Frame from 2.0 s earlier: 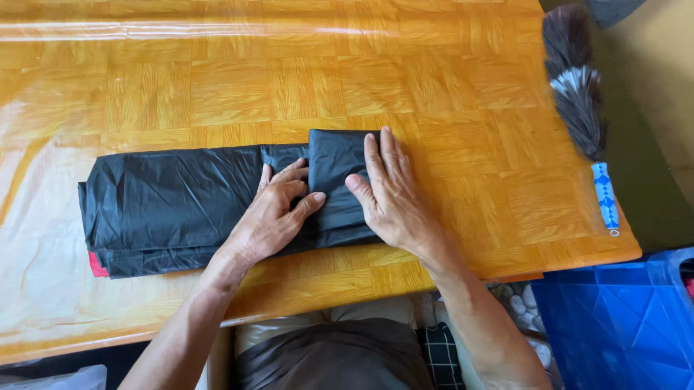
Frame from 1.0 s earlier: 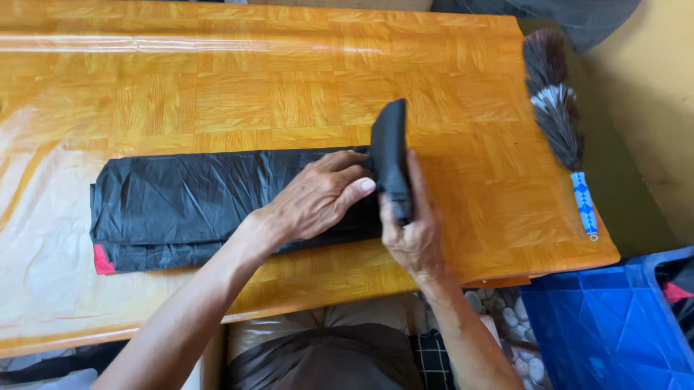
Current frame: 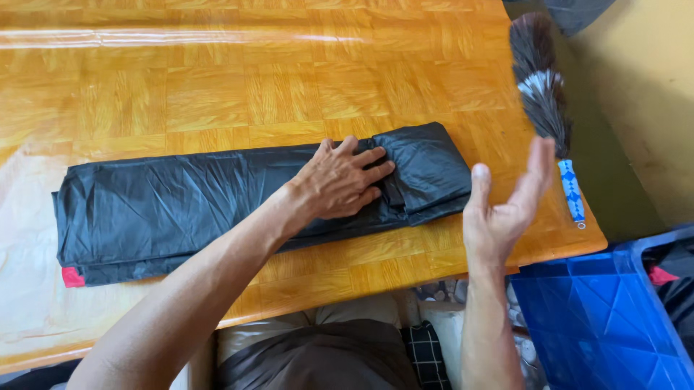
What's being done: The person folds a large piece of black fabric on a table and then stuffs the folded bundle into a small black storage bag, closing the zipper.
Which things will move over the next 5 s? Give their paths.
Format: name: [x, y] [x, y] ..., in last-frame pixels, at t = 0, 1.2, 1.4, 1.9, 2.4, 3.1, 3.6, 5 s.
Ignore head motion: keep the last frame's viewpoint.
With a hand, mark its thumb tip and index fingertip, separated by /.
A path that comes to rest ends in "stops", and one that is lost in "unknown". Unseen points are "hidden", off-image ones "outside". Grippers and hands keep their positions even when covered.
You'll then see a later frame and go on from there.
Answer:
black folded fabric with red patch: [266, 202] [263, 204] [260, 204] [258, 204] [260, 203] [251, 205] [249, 205] [217, 206]
left hand: [377, 193]/[393, 165] [381, 189]/[397, 153] [380, 188]/[394, 153] [390, 183]/[399, 148] [386, 189]/[396, 163] [386, 191]/[389, 159] [384, 192]/[374, 166] [323, 165]/[301, 160]
right hand: [481, 164]/[540, 136] [389, 169]/[393, 129] [388, 172]/[409, 129] [384, 176]/[421, 132] [499, 135]/[462, 144] [396, 186]/[425, 173] [384, 188]/[406, 176] [374, 205]/[347, 179]

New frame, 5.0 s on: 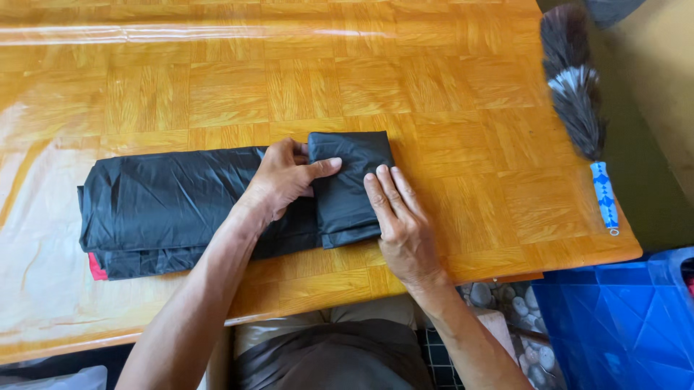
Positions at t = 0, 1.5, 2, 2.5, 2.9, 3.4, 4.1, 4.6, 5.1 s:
black folded fabric with red patch: [236, 203] [230, 202] [233, 205] [235, 203] [237, 201] [253, 173] stops
left hand: [342, 163]/[320, 158] [316, 142]/[310, 141] [310, 142]/[306, 134] [307, 153]/[292, 131] [320, 217]/[291, 166] [335, 202]/[307, 140] [329, 193]/[321, 147] [329, 194]/[313, 148] [310, 189]/[295, 166]
right hand: [394, 205]/[367, 177] [341, 165]/[363, 131] [331, 166]/[357, 132] [316, 173]/[314, 134] [312, 172]/[311, 140] [313, 148]/[317, 108] [345, 154]/[359, 120] [320, 154]/[304, 116] [320, 150]/[302, 116]

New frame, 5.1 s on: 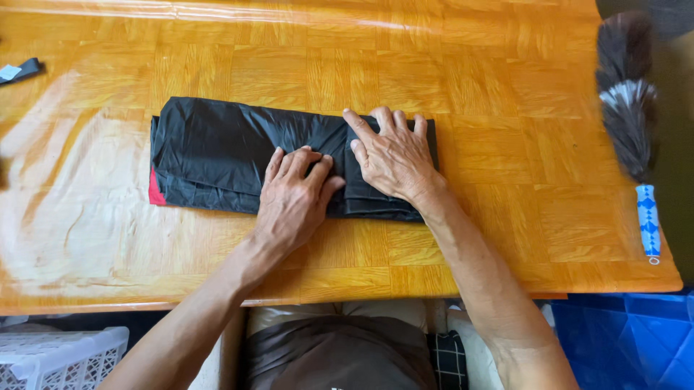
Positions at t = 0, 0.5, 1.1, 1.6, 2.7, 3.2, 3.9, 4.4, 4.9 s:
black folded fabric with red patch: [293, 159] [294, 162] [293, 162] [291, 164] [293, 170] [297, 168] [295, 166] [294, 163] [330, 169]
left hand: [344, 183]/[330, 158] [342, 203]/[332, 175] [347, 222]/[351, 191] [344, 215]/[327, 207] [300, 157]/[232, 112] [230, 176]/[138, 161] [197, 166]/[176, 176] [234, 157]/[201, 168] [254, 183]/[243, 129]
right hand: [357, 145]/[343, 109] [351, 131]/[348, 101] [356, 126]/[359, 97] [339, 135]/[348, 114] [336, 142]/[347, 107] stops

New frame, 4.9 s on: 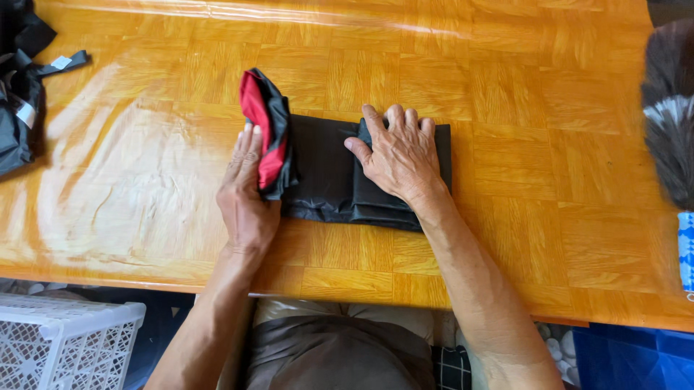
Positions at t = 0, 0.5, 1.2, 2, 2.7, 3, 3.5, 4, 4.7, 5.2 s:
black folded fabric with red patch: [342, 170] [349, 172] [353, 170] [351, 171] [353, 171] [349, 166] [337, 160] [322, 158] [318, 158] [304, 165]
left hand: [267, 179]/[258, 125] [277, 215]/[292, 146] [334, 156]/[315, 120] [358, 161]/[336, 116] [360, 170]/[358, 124] [352, 169]/[352, 127] [340, 170]/[347, 130] [330, 184]/[334, 143] [289, 203]/[307, 137] [308, 229]/[305, 200]
right hand: [348, 143]/[368, 109] [347, 142]/[368, 111] [350, 140]/[367, 105] [351, 138]/[366, 101] [418, 152]/[464, 110] [453, 110]/[475, 94] [401, 89]/[373, 95] [355, 70]/[322, 106] [349, 85]/[347, 120] [297, 97]/[322, 123]

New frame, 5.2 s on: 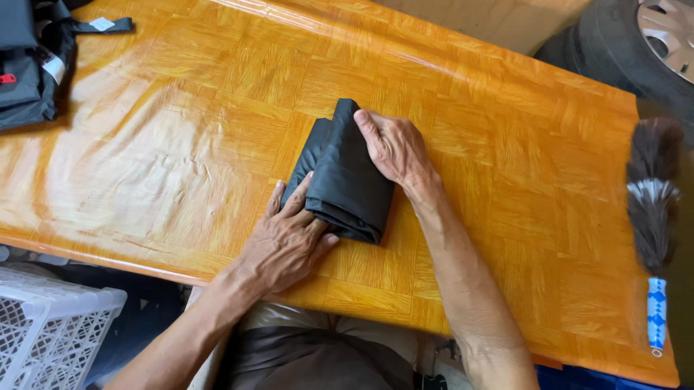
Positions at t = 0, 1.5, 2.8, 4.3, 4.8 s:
black folded fabric with red patch: [345, 177] [416, 147] [441, 140] [409, 148] [394, 135]
left hand: [335, 239]/[334, 210] [394, 143]/[386, 98] [391, 149]/[381, 148] [390, 144]/[397, 102] [367, 119]/[362, 81]
right hand: [359, 114]/[368, 140] [428, 139]/[449, 127] [389, 110]/[392, 100] [454, 92]/[456, 126] [405, 144]/[398, 116]

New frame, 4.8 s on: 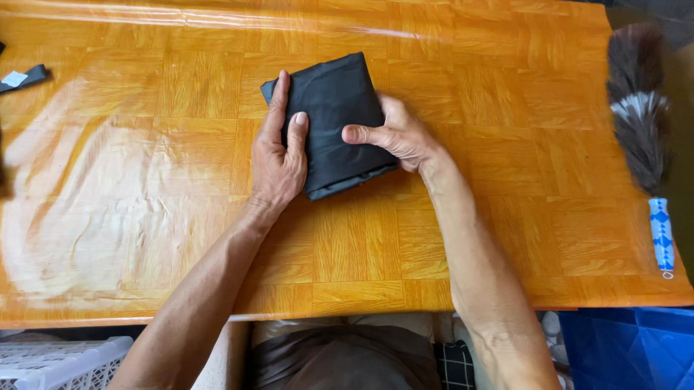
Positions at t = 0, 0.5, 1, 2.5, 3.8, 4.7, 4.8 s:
black folded fabric with red patch: [334, 125] [333, 113] [322, 117] [360, 162] [360, 113] [359, 121] [362, 121]
left hand: [299, 115]/[284, 76] [308, 115]/[286, 81] [304, 111]/[283, 66] [371, 168]/[318, 80] [372, 156]/[334, 103] [359, 155]/[321, 110] [357, 180]/[315, 96]
right hand: [345, 133]/[337, 101] [310, 152]/[317, 111] [349, 153]/[329, 89] [322, 132]/[348, 115] [422, 89]/[398, 77] [440, 112]/[397, 89] [443, 112]/[399, 92]

